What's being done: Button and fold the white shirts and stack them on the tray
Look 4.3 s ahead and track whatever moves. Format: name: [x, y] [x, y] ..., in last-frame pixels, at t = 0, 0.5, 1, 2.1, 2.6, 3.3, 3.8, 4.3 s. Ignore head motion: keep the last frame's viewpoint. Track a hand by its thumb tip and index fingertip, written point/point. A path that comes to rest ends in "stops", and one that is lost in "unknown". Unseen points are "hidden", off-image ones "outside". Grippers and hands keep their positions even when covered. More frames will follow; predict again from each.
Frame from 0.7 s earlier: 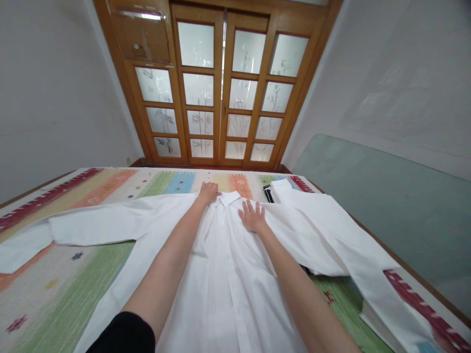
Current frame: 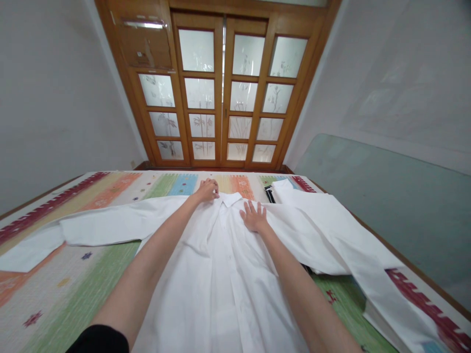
white long-sleeved button shirt: [227, 255] [225, 257] [221, 271] [213, 286] [213, 286] [212, 282] [209, 281] [208, 280]
left hand: [217, 197]/[216, 197] [213, 201]/[217, 193] [209, 277]/[198, 281] [204, 294]/[205, 288] [206, 296]/[211, 272] [113, 339]/[118, 303] outside/[95, 336] outside

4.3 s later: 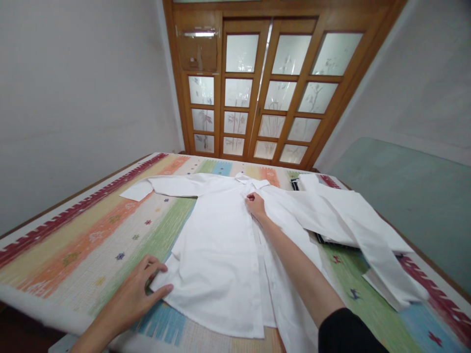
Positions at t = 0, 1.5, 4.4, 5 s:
white long-sleeved button shirt: [243, 227] [249, 233] [255, 237] [256, 238]
left hand: [171, 285]/[166, 275] [157, 295]/[159, 269] [259, 233]/[258, 225] [258, 236]/[259, 222]
right hand: [247, 200]/[247, 199] [322, 273]/[306, 255] outside/[378, 337] outside

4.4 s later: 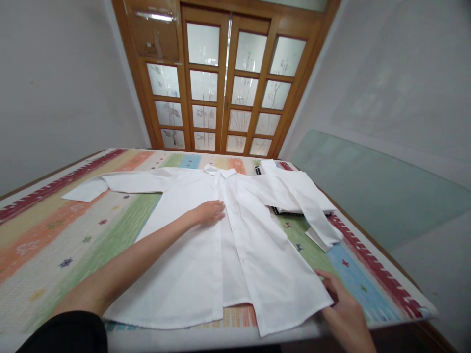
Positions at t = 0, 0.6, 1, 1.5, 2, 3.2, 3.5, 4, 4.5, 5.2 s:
white long-sleeved button shirt: [224, 221] [225, 221] [225, 221] [222, 222] [221, 223] [222, 224] [217, 224] [218, 223] [218, 213] [218, 213]
left hand: [225, 215]/[225, 208] [224, 218]/[226, 206] [230, 244]/[233, 218] [221, 237]/[221, 223] [204, 244]/[206, 229] [234, 211]/[239, 205] [223, 215]/[226, 210] [187, 210]/[187, 204] [187, 211]/[189, 202] [188, 209]/[190, 200]
right hand: [313, 289]/[311, 273] [329, 309]/[321, 288] [342, 330]/[321, 288] [273, 351]/[263, 327] [278, 341]/[269, 338] [245, 291]/[238, 286] [219, 291]/[213, 287] [227, 211]/[225, 210] [235, 191]/[237, 185] [236, 180]/[237, 175]

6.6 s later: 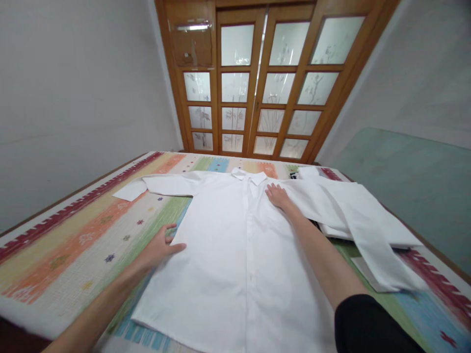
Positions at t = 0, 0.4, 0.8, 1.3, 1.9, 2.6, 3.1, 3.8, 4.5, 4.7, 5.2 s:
left hand: [190, 244]/[177, 227] [186, 256]/[188, 243] [176, 258]/[177, 260] [162, 285]/[160, 254] [238, 256]/[241, 231] [246, 221]/[246, 216] [257, 197]/[250, 185] [249, 199]/[255, 195] [247, 197]/[253, 191] [247, 196]/[252, 190] [245, 195]/[248, 190]
right hand: [266, 191]/[266, 186] [266, 191]/[267, 186] [266, 191]/[267, 186] [266, 192]/[267, 188] [267, 220]/[265, 208] [274, 229]/[277, 215] [273, 229]/[277, 214] [275, 222]/[275, 215] [255, 182]/[248, 179] [254, 182]/[250, 181] [250, 178]/[249, 178]

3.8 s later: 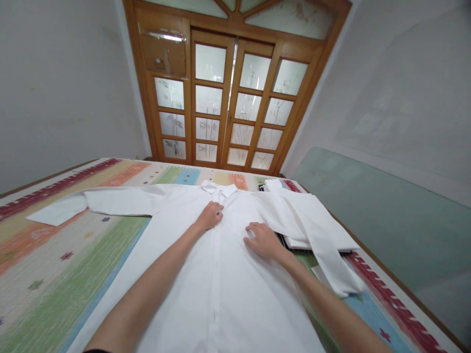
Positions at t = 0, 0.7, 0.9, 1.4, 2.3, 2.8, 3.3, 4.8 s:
left hand: [219, 214]/[226, 209] [217, 212]/[224, 204] [217, 211]/[223, 204] [215, 210]/[219, 203] [210, 208]/[211, 200] [209, 202]/[210, 196] [188, 191]/[181, 186] [220, 207]/[219, 201]
right hand: [246, 238]/[246, 230] [226, 195]/[220, 192] [225, 195]/[221, 193] [221, 191]/[220, 191] [221, 189]/[220, 189] [225, 196]/[224, 187] [239, 202]/[242, 196] [240, 201]/[246, 195]

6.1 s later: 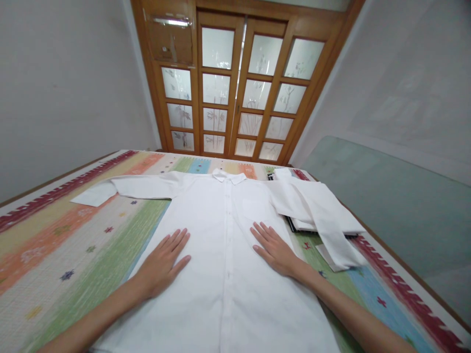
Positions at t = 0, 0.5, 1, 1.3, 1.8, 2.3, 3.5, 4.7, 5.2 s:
left hand: [187, 262]/[194, 237] [177, 263]/[181, 243] [235, 253]/[230, 231] [239, 261]/[242, 240] [231, 272]/[238, 258] [223, 287]/[236, 273] [229, 260]/[232, 242] [205, 228]/[205, 216] [164, 241]/[157, 229]
right hand: [255, 248]/[250, 230] [273, 259]/[273, 236] [272, 265]/[271, 241] [274, 267]/[277, 239] [278, 258]/[276, 237] [265, 242]/[267, 225] [288, 253]/[301, 260] [316, 324]/[312, 293] [329, 333]/[328, 312]

